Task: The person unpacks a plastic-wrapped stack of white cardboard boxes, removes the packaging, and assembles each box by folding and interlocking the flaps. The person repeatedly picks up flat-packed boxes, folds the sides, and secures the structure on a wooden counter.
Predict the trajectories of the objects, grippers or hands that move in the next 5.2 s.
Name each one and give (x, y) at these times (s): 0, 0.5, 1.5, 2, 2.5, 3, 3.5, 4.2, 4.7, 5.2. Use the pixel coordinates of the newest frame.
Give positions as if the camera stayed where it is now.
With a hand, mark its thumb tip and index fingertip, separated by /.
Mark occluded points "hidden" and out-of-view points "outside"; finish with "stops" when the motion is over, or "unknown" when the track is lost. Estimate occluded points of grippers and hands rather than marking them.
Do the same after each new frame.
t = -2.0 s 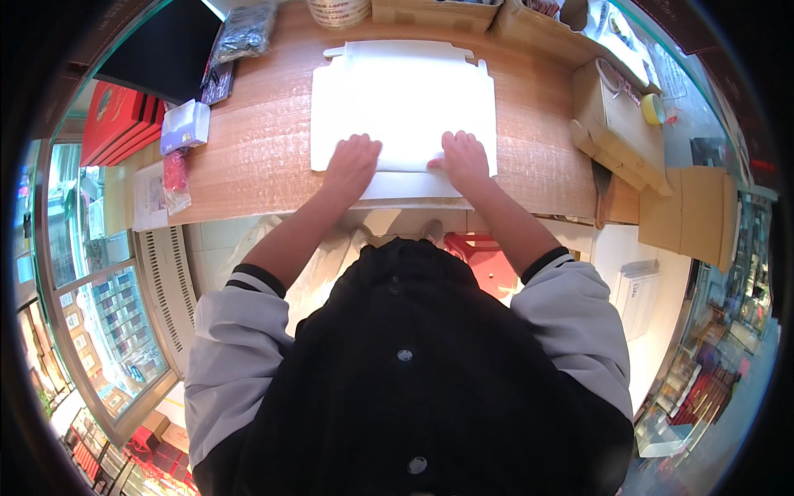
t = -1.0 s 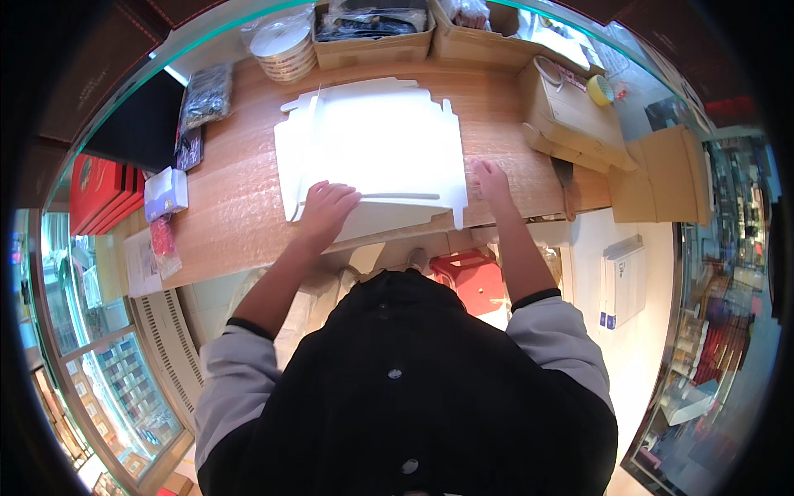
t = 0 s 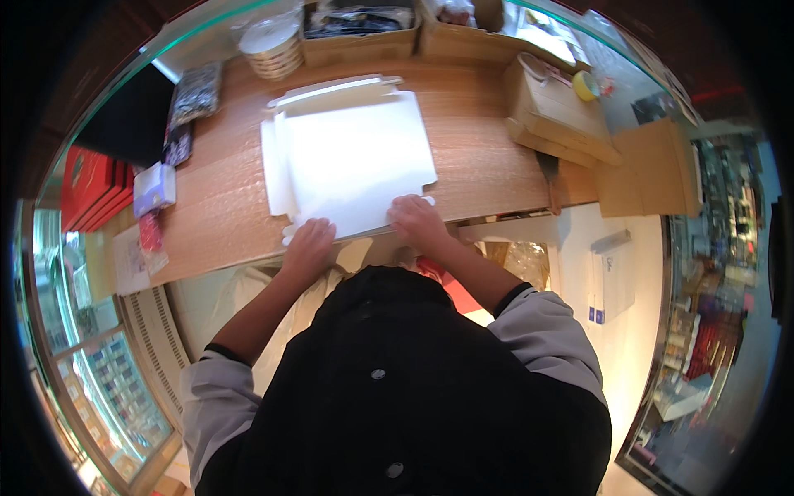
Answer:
white cardboard box blank: (351, 165) (342, 153) (343, 150) (345, 150) (351, 146) (354, 146) (350, 146) (333, 158) stops
bundle of smiley-face plastic bags: hidden hidden hidden hidden hidden hidden hidden (479, 88) (203, 179) (209, 186)
left hand: (326, 245)/(332, 232) (332, 224)/(333, 220) (331, 211)/(330, 210) (318, 212)/(312, 209) (348, 200)/(336, 201) (320, 199)/(313, 206) (318, 204)/(312, 211) (359, 211)/(351, 219) (190, 233)/(216, 197) (172, 184)/(181, 176)
right hand: (396, 225)/(393, 215) (400, 210)/(396, 204) (370, 205)/(370, 203) (394, 201)/(397, 197) (368, 189)/(373, 187) (441, 124)/(441, 129) (570, 54)/(561, 55) (543, 55)/(535, 55) (245, 136)/(230, 127) (228, 210)/(232, 191)

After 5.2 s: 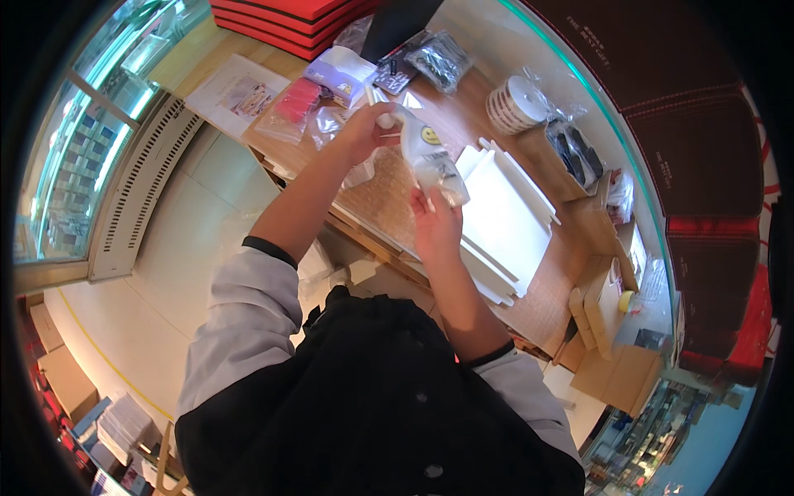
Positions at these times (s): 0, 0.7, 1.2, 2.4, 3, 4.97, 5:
bundle of smiley-face plastic bags: (426, 151) (497, 139) (481, 117) (402, 194) (411, 135) (408, 149) (408, 149)
left hand: (392, 105)/(397, 107) (438, 206)/(431, 157) (423, 175)/(417, 144) (398, 181)/(400, 164) (367, 99)/(376, 92) (466, 250)/(464, 243) (466, 253)/(464, 246)
right hand: (434, 190)/(442, 178) (557, 127)/(566, 118) (577, 117)/(574, 98) (441, 231)/(422, 216) (445, 165)/(446, 153) (487, 274)/(492, 275) (486, 276)/(491, 278)

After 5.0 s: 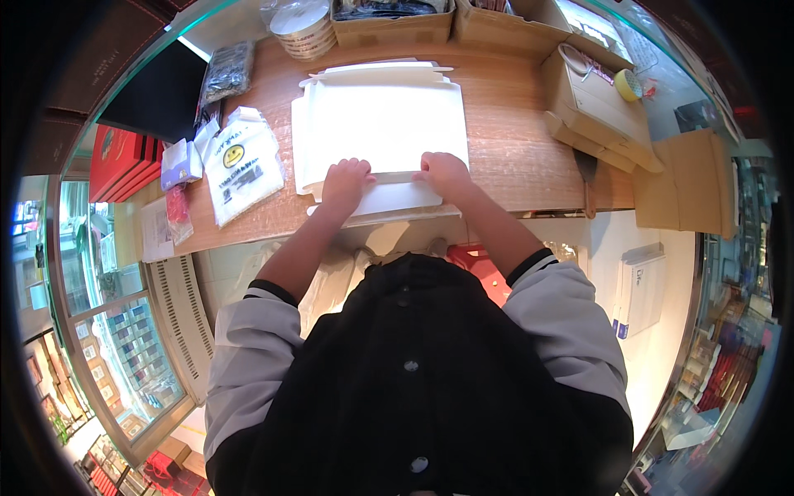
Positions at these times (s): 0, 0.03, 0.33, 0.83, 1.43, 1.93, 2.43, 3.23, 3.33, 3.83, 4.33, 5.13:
white cardboard box blank: (381, 128) (381, 128) (392, 153) (399, 146) (419, 143) (398, 139) (398, 138) (403, 138) (400, 134) (396, 135) (391, 130) (395, 128)
left hand: (373, 180)/(366, 175) (374, 182)/(368, 178) (329, 161)/(326, 135) (309, 155)/(301, 152) (347, 151)/(334, 133) (388, 216)/(385, 189) (385, 213)/(382, 204) (317, 172)/(312, 162) (315, 172)/(311, 164) (386, 209)/(386, 187) (376, 201)/(375, 194) (378, 197)/(371, 194)
right hand: (417, 181)/(428, 177) (417, 185)/(428, 180) (435, 207)/(442, 179) (463, 150)/(469, 141) (486, 151)/(489, 144) (446, 149)/(453, 123) (439, 212)/(437, 206) (488, 154)/(492, 146) (484, 152)/(489, 143) (428, 200)/(423, 178) (432, 189)/(432, 182) (429, 194)/(425, 189)

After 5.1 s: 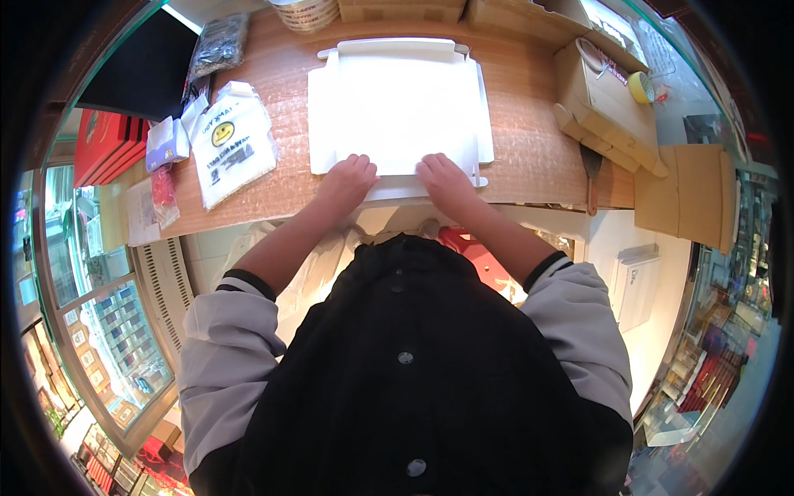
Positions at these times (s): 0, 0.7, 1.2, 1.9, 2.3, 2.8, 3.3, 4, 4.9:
left hand: (376, 179)/(368, 177) (384, 168)/(381, 165) (376, 158)/(367, 166) (392, 170)/(397, 156) (392, 173)/(395, 161) (369, 213)/(374, 198) (334, 182)/(340, 175) (344, 194)/(342, 190) (359, 193)/(351, 192)
right hand: (429, 179)/(425, 173) (426, 161)/(431, 156) (426, 158)/(432, 165) (477, 172)/(473, 159) (466, 170)/(464, 165) (473, 174)/(477, 167) (484, 188)/(486, 178) (461, 186)/(458, 179) (454, 182)/(456, 177)

